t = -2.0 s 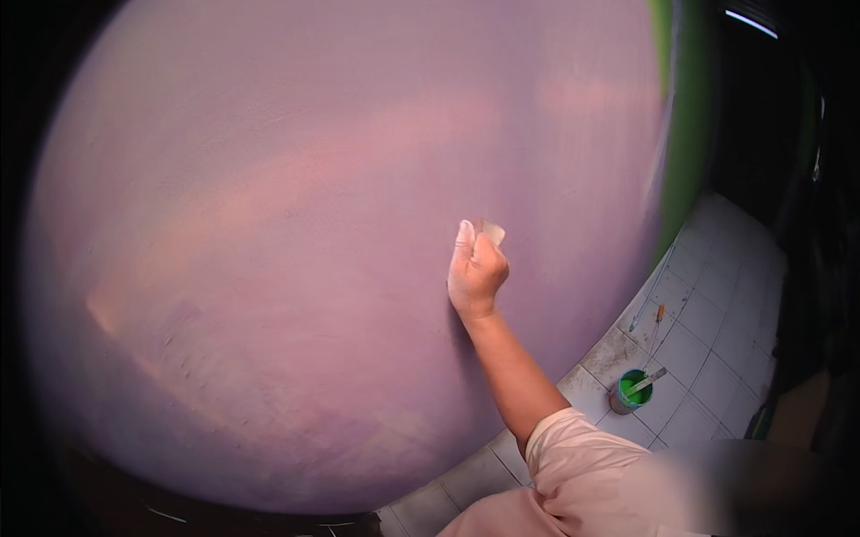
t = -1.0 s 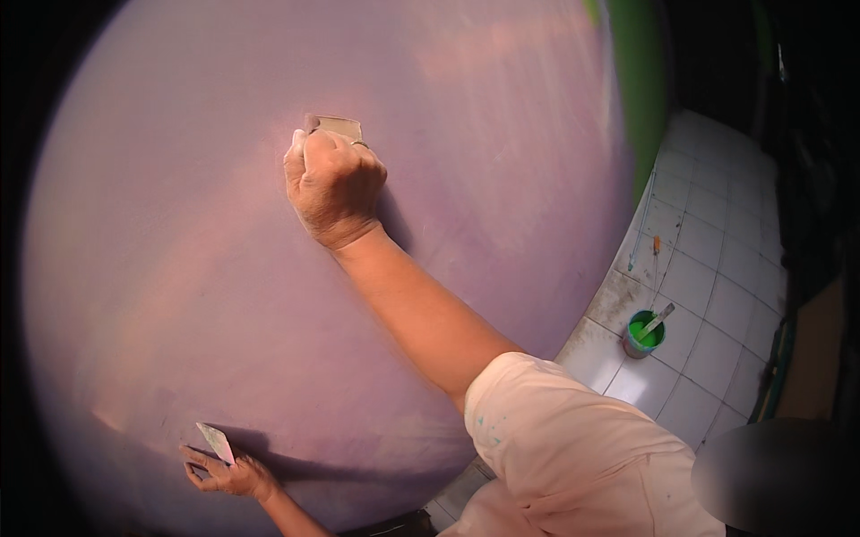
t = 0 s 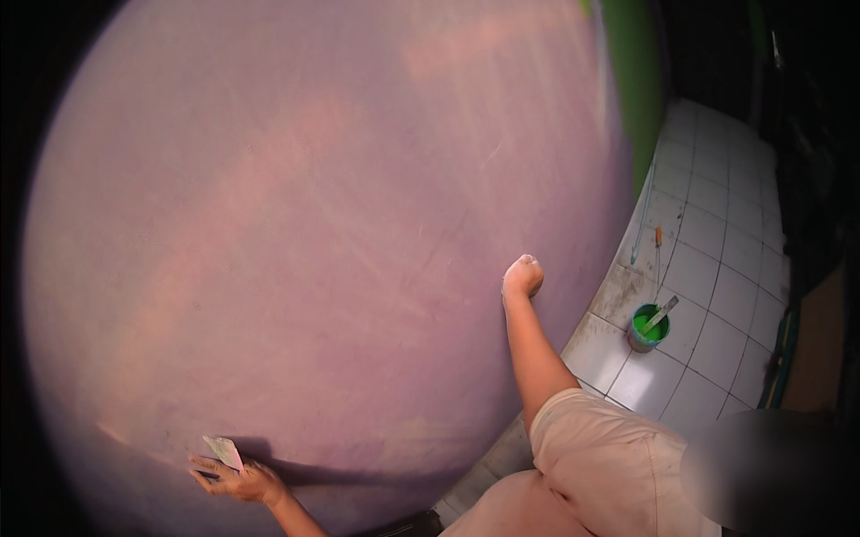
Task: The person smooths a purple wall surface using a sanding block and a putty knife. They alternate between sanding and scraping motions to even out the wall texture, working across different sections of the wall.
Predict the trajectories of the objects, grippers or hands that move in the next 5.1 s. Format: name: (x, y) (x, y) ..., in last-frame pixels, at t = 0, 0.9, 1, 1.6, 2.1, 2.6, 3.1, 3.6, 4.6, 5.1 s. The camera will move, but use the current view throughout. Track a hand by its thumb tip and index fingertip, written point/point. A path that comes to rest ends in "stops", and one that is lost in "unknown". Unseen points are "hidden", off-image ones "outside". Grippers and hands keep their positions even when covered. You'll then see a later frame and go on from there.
folded brown sandpaper: (529, 259) (427, 128) (432, 126) (481, 90) (523, 205) (558, 187) (477, 149) (593, 346) (648, 335) (517, 258)
putty knife with teal handle: (228, 456) (225, 469) (225, 467) (226, 465) (231, 457) (230, 463) (230, 469) (238, 483) outside (514, 512)
left hand: (221, 452)/(190, 456) (219, 461)/(188, 466) (217, 462)/(188, 465) (219, 470)/(187, 463) (223, 463)/(190, 459) unknown
right hand: (528, 249)/(522, 254) (398, 129)/(407, 160) (416, 131)/(425, 163) (463, 92)/(466, 112) (507, 200)/(504, 214) (546, 173)/(539, 188) (464, 157)/(472, 181) (589, 331)/(596, 329) (646, 323)/(644, 318) (507, 273)/(518, 273)

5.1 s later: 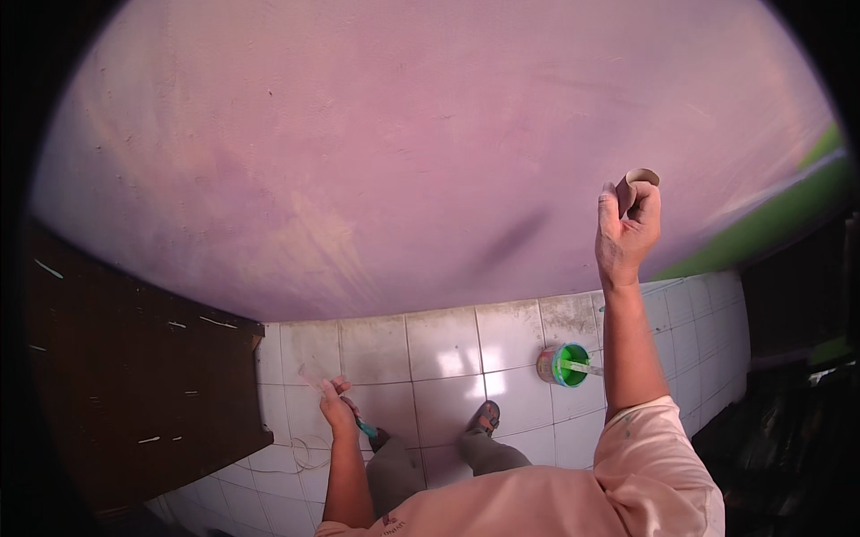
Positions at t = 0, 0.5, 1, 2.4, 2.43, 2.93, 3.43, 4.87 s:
folded brown sandpaper: (633, 188) (417, 211) (308, 127) (239, 216) (216, 187) (252, 243) (220, 229) hidden
putty knife with teal handle: (339, 400) (364, 398) (380, 397) (409, 451) (409, 451) (380, 439) (370, 436) (209, 216)
left hand: (321, 379)/(342, 379) (351, 382)/(371, 381) (369, 385)/(385, 383) (392, 434)/(409, 434) (391, 434)/(408, 434) (369, 428)/(382, 427) (353, 419)/(359, 419) (235, 210)/(203, 207)
right hand: (607, 188)/(619, 198) (417, 219)/(421, 223) (304, 157)/(316, 157) (248, 222)/(245, 222) (228, 200)/(225, 202) (260, 255)/(255, 252) (232, 250)/(227, 243) unknown

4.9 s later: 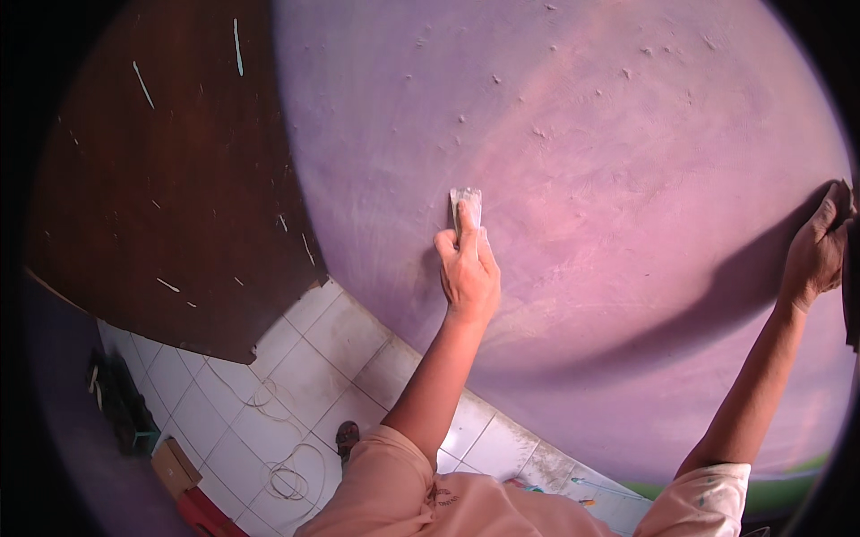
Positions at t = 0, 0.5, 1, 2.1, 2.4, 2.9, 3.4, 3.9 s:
putty knife with teal handle: (466, 222) (473, 222) (480, 236) (472, 173) (476, 172) (467, 151) (486, 92) (498, 137)
left hand: (491, 244)/(471, 210) (485, 241)/(467, 209) (492, 248)/(475, 212) (483, 191)/(468, 150) (482, 191)/(466, 151) (481, 180)/(463, 136) (498, 129)/(481, 81) (502, 164)/(492, 113)

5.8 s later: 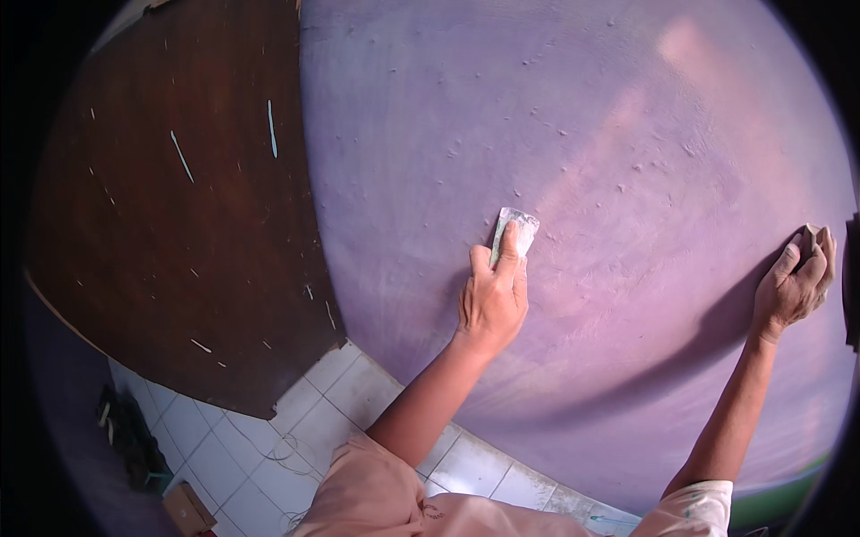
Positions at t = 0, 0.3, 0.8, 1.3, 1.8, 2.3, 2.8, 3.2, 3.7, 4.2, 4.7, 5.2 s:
folded brown sandpaper: (806, 242) (808, 245) (808, 240) (811, 244) (812, 256) (813, 261) (813, 267) (814, 264) (812, 272) (814, 270) (811, 263) (808, 258)
putty knife with teal handle: (512, 240) (517, 238) (523, 219) (445, 308) (432, 281) (429, 271) (436, 266) (423, 267) (439, 224) (447, 205) (460, 191) (461, 176)
left hand: (519, 262)/(508, 218) (521, 261)/(511, 217) (531, 244)/(520, 200) (441, 275)/(465, 286) (431, 241)/(443, 261) (432, 246)/(432, 274) (437, 244)/(438, 273) (420, 239)/(432, 263) (434, 210)/(435, 242) (445, 179)/(440, 219) (466, 160)/(454, 203) (473, 185)/(467, 169)
right hand: (798, 236)/(811, 234) (800, 239)/(813, 237) (802, 237)/(814, 235) (803, 240)/(815, 235) (810, 251)/(820, 241) (811, 256)/(823, 246) (813, 259)/(825, 250) (811, 258)/(824, 250) (812, 265)/(824, 253) (809, 265)/(819, 255) (807, 262)/(819, 252) (802, 255)/(809, 253)

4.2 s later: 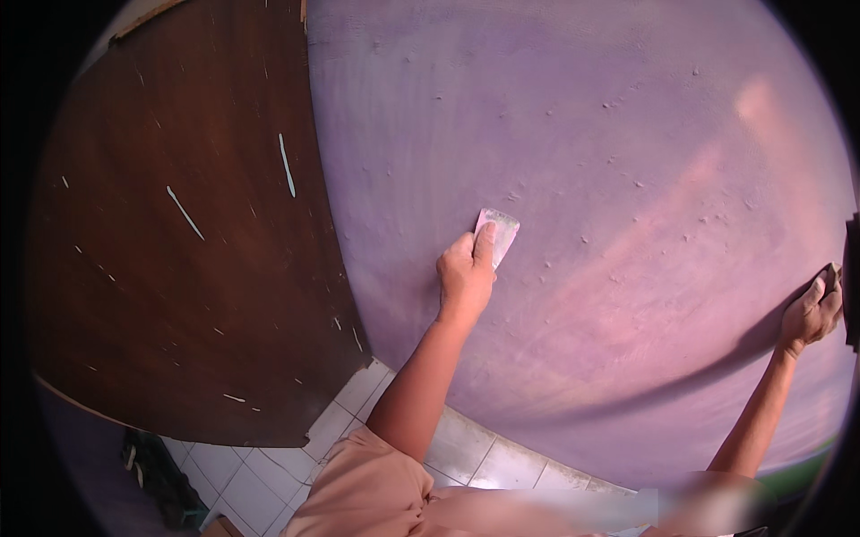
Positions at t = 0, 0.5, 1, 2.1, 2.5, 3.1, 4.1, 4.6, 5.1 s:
folded brown sandpaper: (828, 278) (826, 275) (824, 275) (825, 270) (836, 263) (522, 289) (633, 69) (544, 229) (513, 326)
putty knife with teal handle: (492, 246) (510, 233) (519, 226) (563, 167) (508, 301) (396, 424) (336, 451) (327, 447) (341, 437)
left hand: (489, 219)/(484, 260) (514, 200)/(502, 245) (538, 239)/(519, 213) (592, 169)/(568, 126) (510, 314)/(503, 282) (400, 426)/(392, 409) (340, 454)/(336, 440) (332, 447)/(328, 432) (343, 439)/(340, 425)
right hand: (824, 274)/(832, 263) (823, 274)/(833, 264) (821, 274)/(825, 269) (820, 275)/(822, 273) (825, 257)/(828, 255) (530, 306)/(527, 298) (607, 121)/(607, 124) (560, 257)/(558, 251) (524, 346)/(523, 336)

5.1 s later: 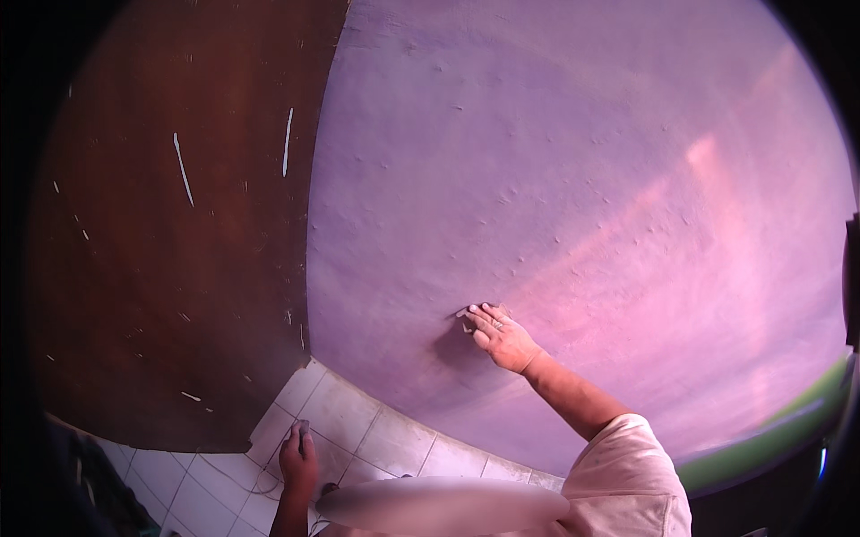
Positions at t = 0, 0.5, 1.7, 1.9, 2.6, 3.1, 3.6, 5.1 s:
folded brown sandpaper: (473, 317) (520, 277) (385, 244) (376, 256) (381, 164) (356, 211) (479, 7) (380, 289)
putty knife with teal handle: (302, 435) (311, 432) (294, 454) (263, 470) (267, 464) (284, 448) (268, 453) (301, 470)
left hand: (306, 436)/(299, 422) (312, 436)/(306, 422) (293, 456)/(288, 444) (269, 471)/(264, 458) (271, 461)/(270, 452) (282, 449)/(282, 441) (268, 450)/(269, 442) (302, 469)/(303, 463)
right hand: (484, 335)/(482, 326) (519, 292)/(520, 298) (389, 263)/(389, 257) (384, 275)/(384, 269) (389, 194)/(387, 190) (358, 231)/(357, 223) (465, 40)/(459, 26) (386, 313)/(387, 307)

